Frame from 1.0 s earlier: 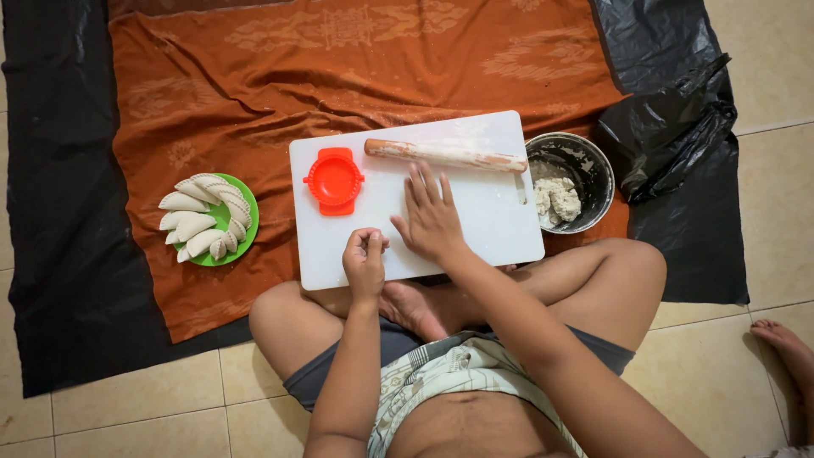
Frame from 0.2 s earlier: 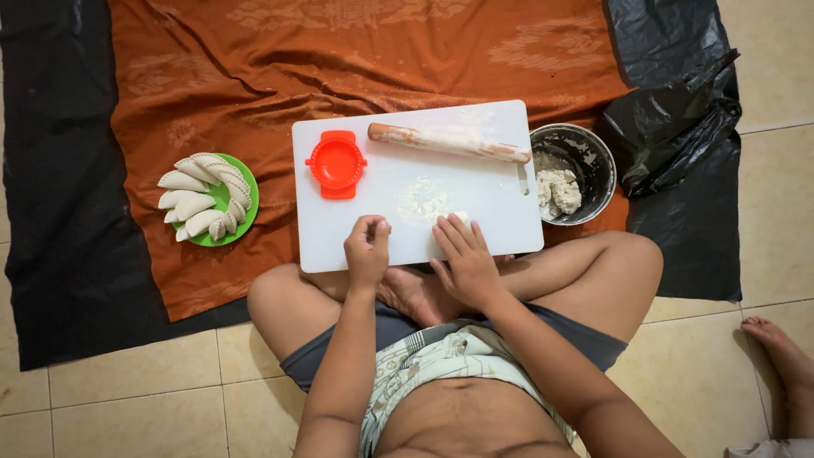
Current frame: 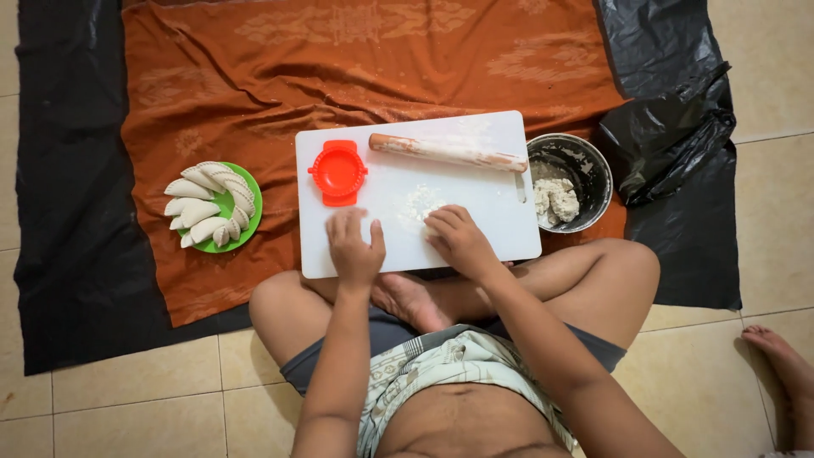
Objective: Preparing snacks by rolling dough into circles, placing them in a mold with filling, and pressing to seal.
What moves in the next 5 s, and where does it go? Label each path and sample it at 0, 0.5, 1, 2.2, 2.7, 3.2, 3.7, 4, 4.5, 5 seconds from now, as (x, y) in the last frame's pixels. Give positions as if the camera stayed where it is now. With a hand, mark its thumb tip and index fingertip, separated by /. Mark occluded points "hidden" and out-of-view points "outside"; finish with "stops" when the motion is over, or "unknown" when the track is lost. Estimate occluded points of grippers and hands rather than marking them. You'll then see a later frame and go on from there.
wooden rolling pin: (448, 153) (448, 153) (436, 189) (438, 198) (436, 187) (431, 183) (431, 200) (435, 220) (433, 170) (436, 198)
small piece of white dough: (434, 223) (429, 198) (429, 198) (434, 193) (434, 193) (430, 191) (430, 192) (431, 201) (433, 183) (433, 193)
left hand: (376, 219)/(369, 213) (348, 184)/(334, 178) (404, 170)/(378, 138) (420, 175)/(385, 145) (408, 150)/(376, 132) (409, 144)/(374, 127) (408, 173)/(378, 151) (407, 206)/(388, 181) (397, 126)/(379, 91) (415, 177)/(394, 146)
right hand: (427, 239)/(424, 221) (462, 168)/(474, 143) (476, 203)/(474, 183) (460, 171)/(470, 150) (447, 153)/(461, 132) (445, 137)/(459, 123) (449, 179)/(465, 158) (458, 214)/(469, 192) (458, 117)/(472, 108) (450, 176)/(471, 156)

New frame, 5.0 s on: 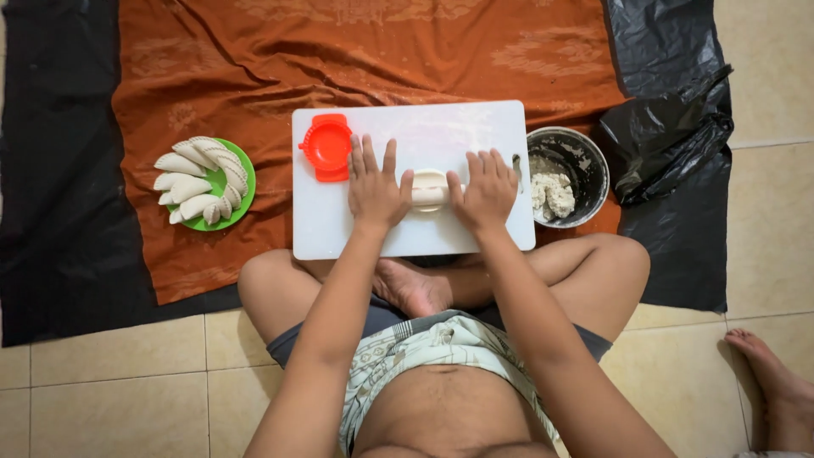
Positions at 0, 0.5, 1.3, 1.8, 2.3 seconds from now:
wooden rolling pin: (431, 195) (428, 173) (430, 169) (436, 221) (487, 181)
left hand: (411, 173)/(393, 141) (404, 129)/(381, 95) (407, 131)/(384, 102) (415, 228)/(394, 195) (433, 216)/(431, 193)
right hand: (445, 173)/(468, 155) (447, 132)/(469, 120) (449, 130)/(467, 117) (464, 233)/(465, 210) (487, 238)/(494, 208)

